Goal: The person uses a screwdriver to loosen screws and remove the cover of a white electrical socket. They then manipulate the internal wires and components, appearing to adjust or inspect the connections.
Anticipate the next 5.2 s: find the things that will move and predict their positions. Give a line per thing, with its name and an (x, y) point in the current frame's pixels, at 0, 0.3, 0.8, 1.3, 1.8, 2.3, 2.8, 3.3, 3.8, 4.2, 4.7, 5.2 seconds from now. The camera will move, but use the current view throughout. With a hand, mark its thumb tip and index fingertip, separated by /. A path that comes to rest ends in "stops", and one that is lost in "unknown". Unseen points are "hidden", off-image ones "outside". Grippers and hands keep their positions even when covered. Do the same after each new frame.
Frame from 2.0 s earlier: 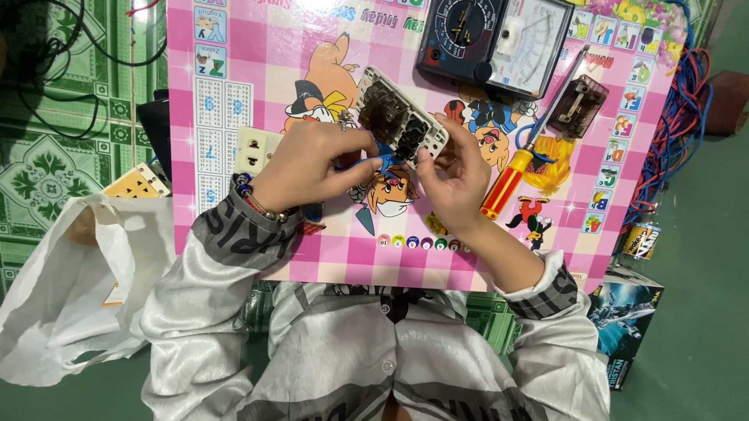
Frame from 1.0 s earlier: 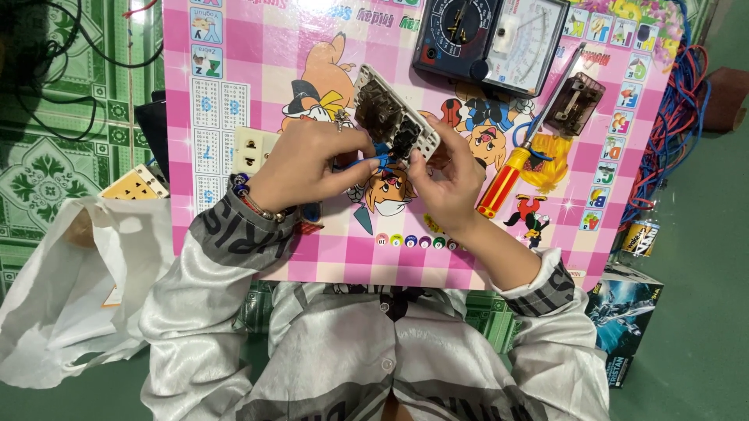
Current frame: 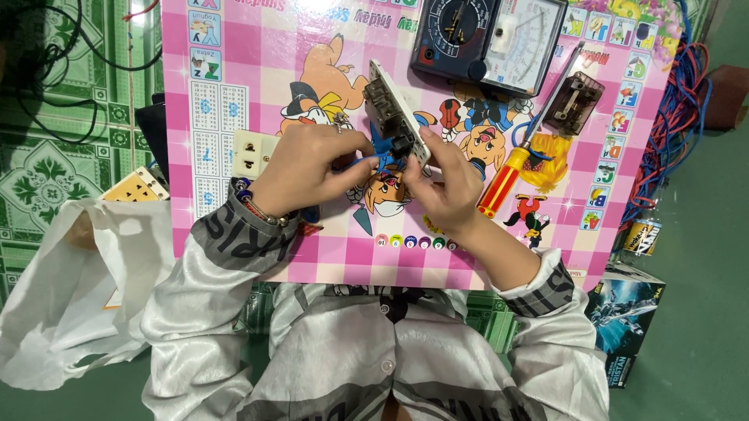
white socket frame with dark modules: (394, 116) (396, 116) (393, 117) (392, 119) (394, 127) (393, 127) (382, 122) stops
cream outlet strip with blue wires: (256, 156) (259, 157) (258, 157) (257, 158) (262, 159) (261, 160) (257, 157) (268, 165) stops
left hand: (370, 160)/(366, 157) (376, 163)/(373, 158) (375, 162)/(371, 159) (376, 156)/(380, 155) (383, 159)/(384, 158) (381, 161)/(387, 158) (375, 166)/(379, 164) (386, 176)/(389, 174) stops
right hand: (414, 155)/(423, 132) (417, 147)/(435, 117) (414, 154)/(428, 125) (417, 154)/(430, 126) (418, 154)/(433, 118) (419, 156)/(433, 121) (421, 143)/(439, 98) (399, 198)/(397, 169) (400, 187)/(397, 179) (400, 181)/(393, 183) (401, 188)/(399, 178) (401, 180)/(402, 178)

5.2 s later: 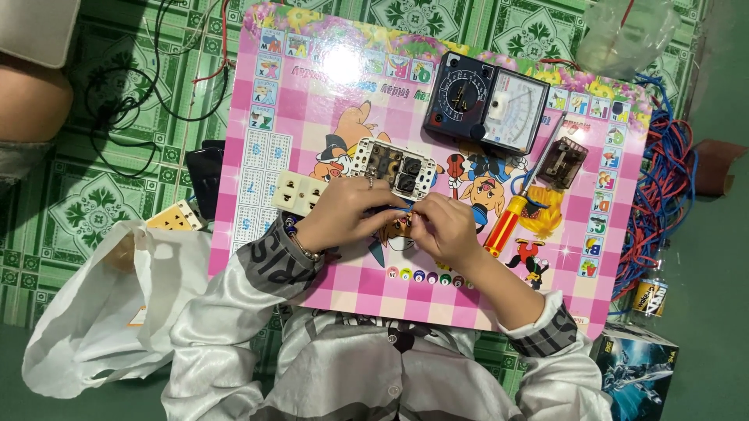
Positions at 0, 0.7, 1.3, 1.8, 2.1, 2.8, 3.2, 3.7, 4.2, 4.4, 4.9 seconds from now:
cream outlet strip with blue wires: (303, 195) (291, 195) (303, 185) (308, 182) (306, 182) (307, 184) (306, 186) (297, 186) (302, 187) (333, 195) (333, 195)
left hand: (401, 212)/(402, 208) (397, 200)/(397, 196) (392, 195)/(394, 188) (394, 194)/(394, 188) (393, 196)/(391, 193) (396, 197)/(398, 191) (396, 197)/(388, 194) (389, 194)/(383, 192) (393, 197)/(390, 177) (346, 151)/(357, 115) (362, 185)/(380, 126)
right hand: (412, 215)/(412, 215) (395, 216)/(422, 163) (400, 201)/(433, 152) (400, 199)/(435, 161) (401, 201)/(434, 172) (400, 208)/(444, 188) (399, 204)/(431, 173) (398, 204)/(433, 161) (396, 205)/(436, 152) (395, 201)/(439, 142) (397, 198)/(427, 143)

